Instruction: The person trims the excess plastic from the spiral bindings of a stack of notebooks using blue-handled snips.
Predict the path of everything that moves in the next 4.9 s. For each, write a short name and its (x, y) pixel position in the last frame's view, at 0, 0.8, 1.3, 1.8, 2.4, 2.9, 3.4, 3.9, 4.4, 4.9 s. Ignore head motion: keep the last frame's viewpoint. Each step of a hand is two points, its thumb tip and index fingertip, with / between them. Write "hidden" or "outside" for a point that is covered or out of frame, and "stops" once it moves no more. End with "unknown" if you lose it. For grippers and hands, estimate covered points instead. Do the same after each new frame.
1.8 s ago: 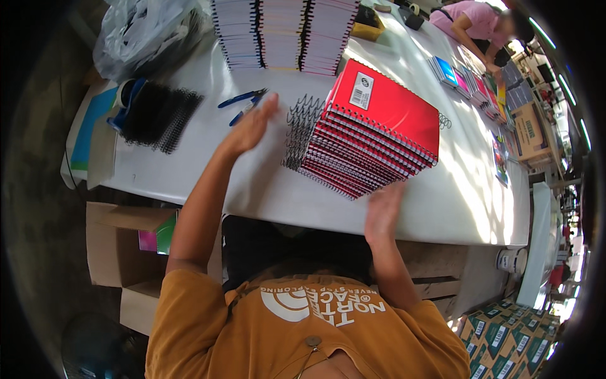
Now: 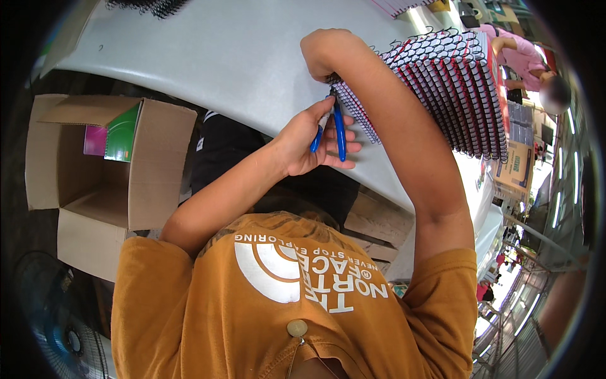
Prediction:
blue-handled snips: (332, 123) (330, 122) (329, 123) (337, 124) (338, 121) (343, 120) (344, 126) (351, 119) (355, 113) (359, 114)
left hand: (328, 98)/(354, 123) (327, 94)/(350, 122) (330, 102)/(348, 135) (335, 94)/(354, 127) (323, 98)/(354, 130) (342, 94)/(363, 123) (346, 98)/(362, 132) (351, 90)/(371, 124) (349, 88)/(371, 125) (358, 83)/(380, 121)
right hand: (333, 74)/(327, 68) (337, 68)/(331, 67) (332, 67)/(332, 65) (338, 62)/(340, 65) (336, 60)/(339, 60) (353, 68)/(343, 69) (352, 68)/(343, 68) (352, 66)/(354, 64) (360, 64)/(367, 64) (360, 65)/(369, 64)

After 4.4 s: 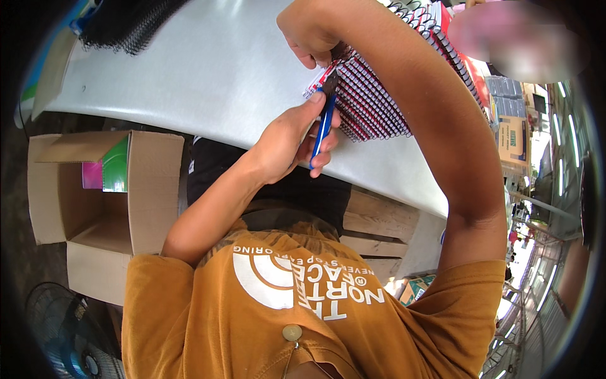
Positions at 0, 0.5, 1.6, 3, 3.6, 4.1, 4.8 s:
blue-handled snips: (323, 116) (327, 116) (341, 111) (340, 105) (348, 106) (354, 100) (353, 92)
bunch of black spiral offcuts: hidden hidden hidden hidden (342, 10) (336, 9) (327, 2)
left hand: (311, 93)/(342, 124) (319, 86)/(350, 118) (332, 74)/(360, 113) (327, 70)/(366, 107) (336, 71)/(373, 103) (343, 67)/(379, 100) (330, 48)/(378, 96)
right hand: (323, 66)/(331, 64) (323, 66)/(332, 64) (348, 53)/(327, 55) (368, 17)/(363, 20) (356, 33)/(350, 27) (342, 31)/(336, 23) (329, 25)/(322, 15)

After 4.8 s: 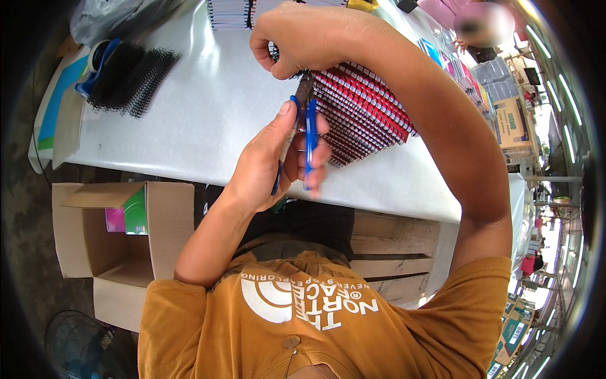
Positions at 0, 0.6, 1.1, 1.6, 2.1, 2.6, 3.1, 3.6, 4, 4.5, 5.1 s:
blue-handled snips: (301, 129) (322, 140) (327, 129) (333, 125) (324, 120) (158, 118) (171, 128) (160, 119) (331, 131) (330, 119) (314, 122)
stack of red spiral notebooks: (360, 106) (360, 106) (360, 106) (360, 106) (360, 106) (360, 106) (360, 106) (360, 106) (361, 89) stops
bunch of black spiral offcuts: (275, 52) (279, 56) (280, 59) (275, 51) (270, 49) (139, 25) hidden hidden hidden hidden hidden
left hand: (273, 98)/(325, 126) (293, 106)/(345, 131) (303, 90)/(353, 117) (310, 88)/(365, 115) (288, 90)/(349, 125) (159, 113)/(163, 108) (183, 123)/(178, 116) (162, 114)/(171, 107) (306, 99)/(364, 121) (300, 87)/(364, 118) (283, 93)/(346, 119)
right hand: (281, 72)/(275, 64) (272, 67)/(268, 59) (257, 58)/(259, 51) (259, 45)/(260, 43) (246, 44)/(252, 36) (105, 45)/(116, 34) unknown

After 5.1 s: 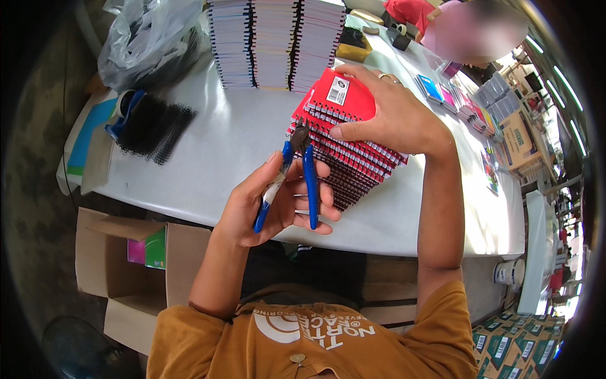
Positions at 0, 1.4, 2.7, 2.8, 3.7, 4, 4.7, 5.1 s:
blue-handled snips: (294, 172) (288, 172) (286, 165) (288, 183) (282, 180) (284, 183) (289, 172) (291, 170)
stack of red spiral notebooks: (347, 140) (341, 146) (338, 142) (341, 142) (339, 144) (343, 145) (329, 154) (332, 155)
left hand: (267, 150)/(324, 167) (274, 162)/(307, 176) (290, 172)/(300, 170) (272, 169)/(310, 177) (262, 159)/(313, 174) (266, 155)/(316, 175) (288, 172)/(304, 175) (287, 173)/(299, 174)
right hand: (337, 131)/(342, 76) (337, 145)/(337, 76) (342, 148)/(339, 73) (342, 150)/(341, 76) (344, 148)/(341, 74) (345, 147)/(344, 75) (331, 167)/(339, 72) (328, 168)/(342, 78)

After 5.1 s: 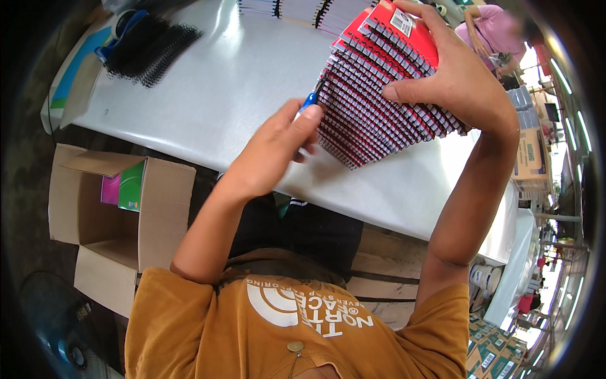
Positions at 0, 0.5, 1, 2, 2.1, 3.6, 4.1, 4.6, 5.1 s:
blue-handled snips: (312, 101) (304, 135) (298, 133) (299, 141) (297, 141) (286, 148) (297, 134) (292, 152) (289, 153)
stack of red spiral notebooks: (384, 87) (379, 91) (380, 93) (375, 94) (374, 94) (369, 109) (373, 113) (378, 115) (376, 121)
left hand: (308, 103)/(318, 110) (295, 105)/(335, 126) (291, 105)/(331, 124) (293, 117)/(320, 129) (287, 116)/(327, 132) (270, 122)/(312, 141) (305, 135)/(295, 136) (277, 121)/(317, 143) (278, 126)/(311, 146)
right hand: (379, 101)/(408, 10) (377, 104)/(401, 7) (386, 88)/(404, 13) (370, 111)/(400, 8) (369, 112)/(401, 6) (368, 105)/(393, 12) (380, 97)/(396, 17) (384, 98)/(402, 19) (386, 103)/(400, 26)

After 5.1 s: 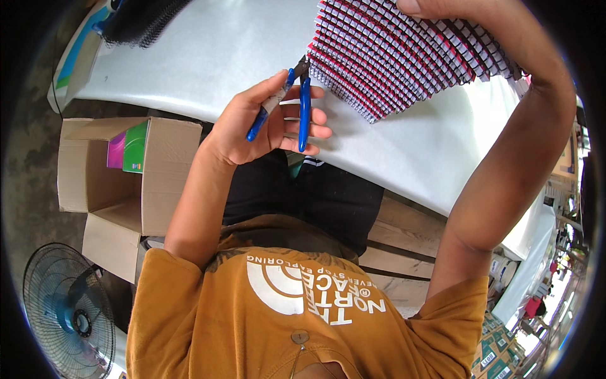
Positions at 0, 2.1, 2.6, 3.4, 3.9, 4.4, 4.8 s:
blue-handled snips: (292, 97) (302, 107) (308, 104) (187, 14) stops
stack of red spiral notebooks: (398, 47) hidden hidden (390, 34) (373, 22) (390, 14) outside
left hand: (281, 68)/(323, 93) (290, 69)/(308, 103) (283, 65)/(313, 99) (276, 47)/(263, 44) (321, 4)/(345, 20) outside unknown

